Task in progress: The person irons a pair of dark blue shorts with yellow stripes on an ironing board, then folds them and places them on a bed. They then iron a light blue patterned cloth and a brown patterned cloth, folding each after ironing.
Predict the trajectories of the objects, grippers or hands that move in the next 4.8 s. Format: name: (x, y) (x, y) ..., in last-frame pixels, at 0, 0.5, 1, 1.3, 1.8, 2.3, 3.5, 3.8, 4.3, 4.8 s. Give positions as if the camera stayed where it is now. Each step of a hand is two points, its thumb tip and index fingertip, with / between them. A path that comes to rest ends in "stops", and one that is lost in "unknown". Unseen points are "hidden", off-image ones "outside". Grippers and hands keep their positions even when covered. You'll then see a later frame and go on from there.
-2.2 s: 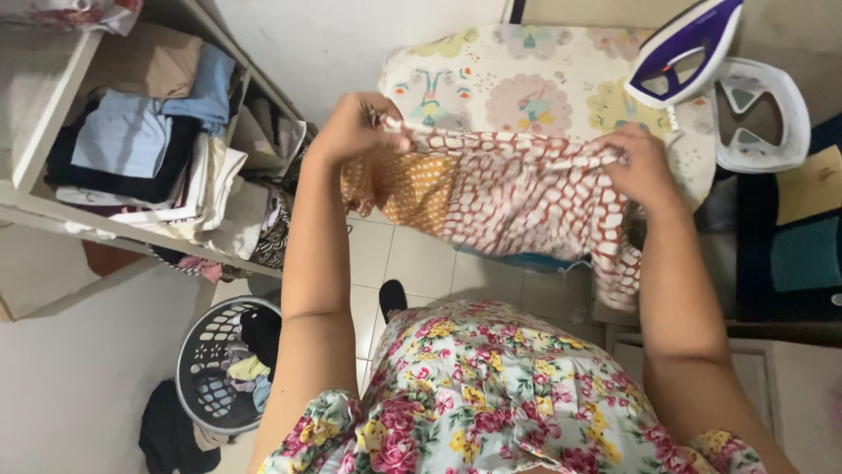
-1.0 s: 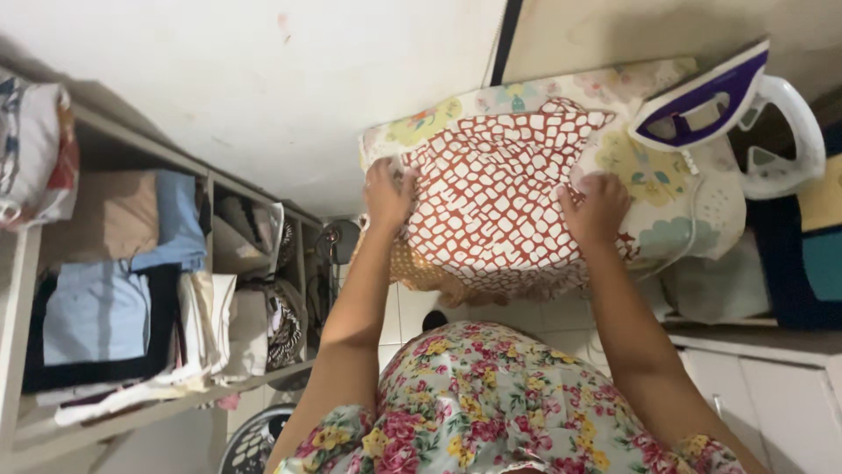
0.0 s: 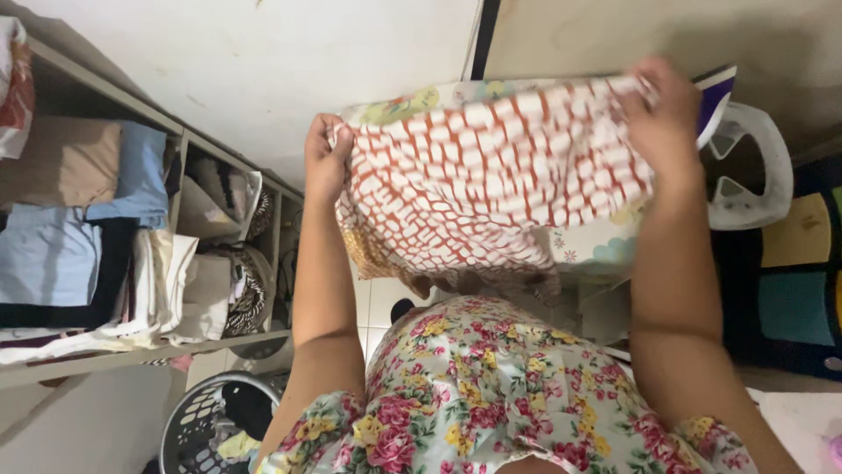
rust-and-white patterned garment with orange polka-dot section: (480, 184) (452, 195) (445, 192) (444, 196) (439, 203) stops
purple and white clothes iron: (713, 100) (713, 100) (713, 100) (713, 100) (592, 158) (543, 153) (470, 190) (549, 175) (483, 149) (516, 173)
left hand: (348, 132)/(343, 136) (356, 161)/(345, 149) (498, 245)/(493, 237) (505, 235)/(508, 218) (445, 187)/(443, 181) (404, 166)/(396, 147) (379, 147)/(371, 148) (402, 149)/(388, 154) stops
right hand: (625, 95)/(631, 82) (553, 166)/(589, 151) (578, 167)/(596, 170) (636, 177)/(665, 173) (578, 143)/(593, 113) (518, 140)/(552, 125) (453, 203)/(461, 183) (529, 177)/(553, 153) (454, 157)/(478, 134) (497, 185)/(505, 161)

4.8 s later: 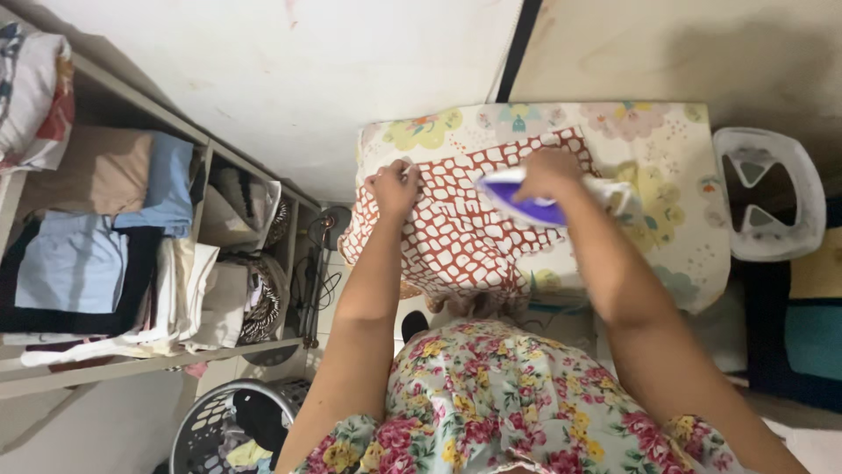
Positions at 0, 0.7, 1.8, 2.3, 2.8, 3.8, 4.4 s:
rust-and-white patterned garment with orange polka-dot section: (458, 224) (465, 223) (490, 232) (486, 267) (504, 272) (475, 288) (472, 294)
purple and white clothes iron: (539, 198) (563, 173) (697, 135) (709, 139) stops
left hand: (417, 168)/(411, 171) (443, 177)/(421, 161) (503, 192)/(498, 193) (510, 236)/(510, 211) (378, 263)/(368, 248) (417, 217)/(421, 201) (464, 252)/(458, 246)
right hand: (519, 207)/(527, 183) (542, 179)/(564, 156) (700, 141)/(720, 134) (520, 223)/(530, 200) (648, 196)/(645, 200) (565, 307)/(560, 291) (535, 256)/(529, 243)

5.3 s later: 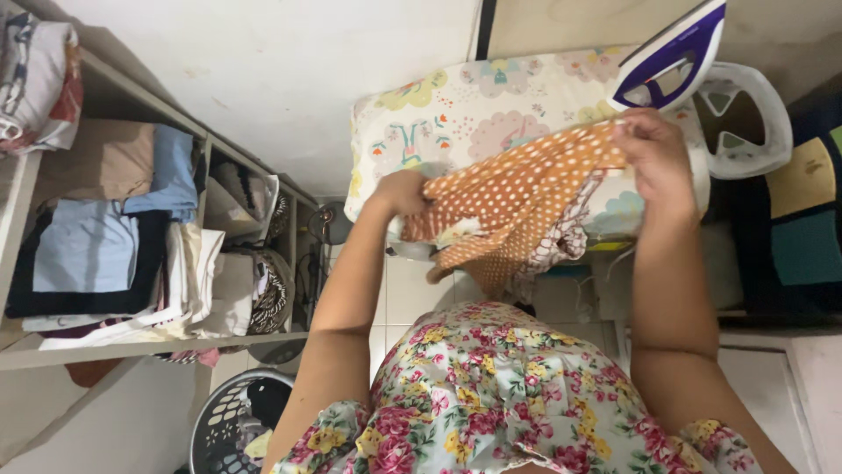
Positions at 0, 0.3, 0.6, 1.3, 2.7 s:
rust-and-white patterned garment with orange polka-dot section: (516, 204) (497, 200) (525, 147) (531, 174) (538, 177)
left hand: (426, 207)/(430, 194) (368, 150)/(367, 129) (405, 32)/(385, 17) (479, 164)/(456, 153) (488, 81)/(470, 75)
right hand: (615, 129)/(619, 121) (586, 180)/(577, 181) (620, 89)/(616, 89) (598, 159)/(615, 165) (618, 172)/(630, 162)

